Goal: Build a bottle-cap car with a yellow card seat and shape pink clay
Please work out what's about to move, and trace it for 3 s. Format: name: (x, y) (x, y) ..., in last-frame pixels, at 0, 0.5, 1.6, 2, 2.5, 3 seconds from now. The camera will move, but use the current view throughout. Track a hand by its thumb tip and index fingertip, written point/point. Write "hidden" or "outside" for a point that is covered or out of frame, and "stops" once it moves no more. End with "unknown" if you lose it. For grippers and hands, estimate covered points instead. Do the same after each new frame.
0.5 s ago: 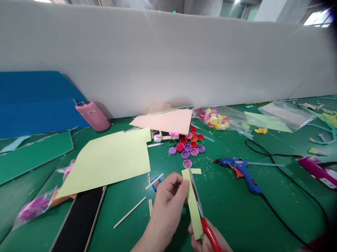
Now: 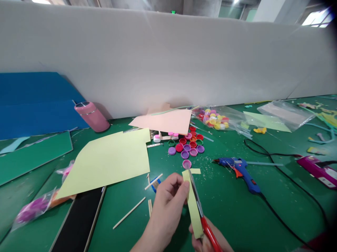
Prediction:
yellow card strip: (193, 205) (195, 204) (183, 237) (183, 230) (179, 222) (175, 219)
red and yellow scissors: (202, 214) (204, 213) (223, 191) (213, 187) (214, 181) (213, 192)
left hand: (190, 181)/(187, 195) (192, 182)/(189, 196) (192, 215)/(185, 226) (192, 209)/(192, 226) (191, 201)/(191, 217) (184, 195)/(186, 208)
right hand: (196, 224)/(201, 244) (193, 210)/(201, 241) (200, 217)/(206, 197) (190, 208)/(199, 193) (195, 200)/(200, 187) (207, 205)/(207, 198)

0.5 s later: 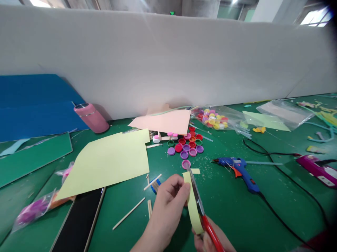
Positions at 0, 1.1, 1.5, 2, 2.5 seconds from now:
yellow card strip: (193, 204) (182, 237) (181, 230) (177, 222) (173, 219)
red and yellow scissors: (203, 213) (221, 191) (211, 187) (213, 181) (211, 192)
left hand: (190, 182)/(188, 196) (191, 215)/(184, 226) (191, 209)/(191, 226) (190, 201)/(189, 217) (183, 195)/(185, 208)
right hand: (192, 210)/(200, 241) (198, 216)/(204, 197) (189, 208)/(197, 193) (193, 200)/(199, 187) (206, 205)/(205, 198)

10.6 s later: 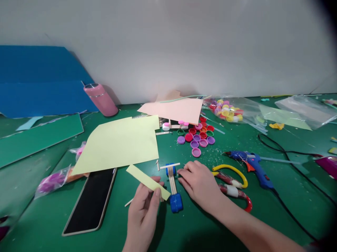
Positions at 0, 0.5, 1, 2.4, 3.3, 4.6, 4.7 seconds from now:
yellow card strip: (148, 182) (127, 186) (136, 195) (181, 214) (182, 216) (162, 192) (171, 204)
left hand: (160, 191)/(163, 185) (143, 192)/(147, 189) (154, 204)/(157, 198) (180, 217)/(189, 211) (179, 214)/(187, 211) (173, 204)/(177, 197) (180, 215)/(188, 208)
right hand: (182, 177)/(180, 177) (218, 209)/(222, 218) (260, 208)/(255, 197) (166, 158)/(160, 158) (158, 167)/(153, 167) (278, 206)/(277, 195) (272, 184)/(274, 176)

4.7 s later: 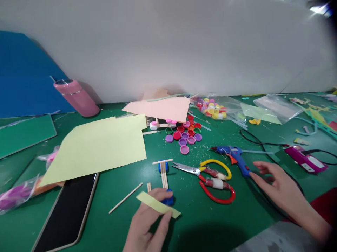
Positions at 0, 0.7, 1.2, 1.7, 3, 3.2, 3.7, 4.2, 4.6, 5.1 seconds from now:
yellow card strip: (158, 205) (171, 230) (147, 215) (143, 195) (173, 213) stops
blue hot glue gun: (234, 155) (243, 144) (211, 164) (197, 164) (195, 170) (196, 171) (195, 169) (195, 167) (196, 168) (189, 161)
left hand: (168, 214)/(175, 207) (175, 218)/(180, 211) (162, 211)/(169, 205) (156, 199)/(161, 197) (169, 204)/(176, 205) (169, 204)/(176, 206) stops
right hand: (252, 174)/(253, 167) (247, 159)/(244, 157) (226, 184)/(218, 174) (216, 186)/(207, 172) (213, 191)/(204, 174) (214, 192)/(205, 174) (216, 191)/(206, 171) (215, 189)/(206, 171) (216, 191)/(206, 173) (205, 180)/(199, 169)

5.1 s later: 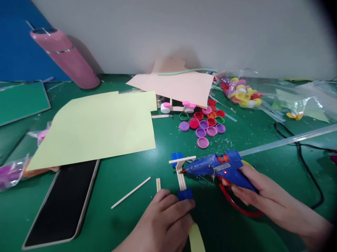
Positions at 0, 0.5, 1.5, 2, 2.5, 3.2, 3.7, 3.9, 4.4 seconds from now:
yellow card strip: (196, 238) (196, 238) (196, 220) (198, 239) stops
blue hot glue gun: (224, 167) (224, 172) (229, 176) (225, 169) (231, 181) (227, 165) (230, 171) (227, 167) (231, 178)
right hand: (233, 189)/(222, 170) (237, 195)/(223, 170) (243, 201)/(227, 172) (237, 192)/(224, 169) (249, 208)/(232, 181) (236, 187)/(224, 167) (242, 194)/(229, 170) (239, 191)/(225, 169) (248, 203)/(232, 175)

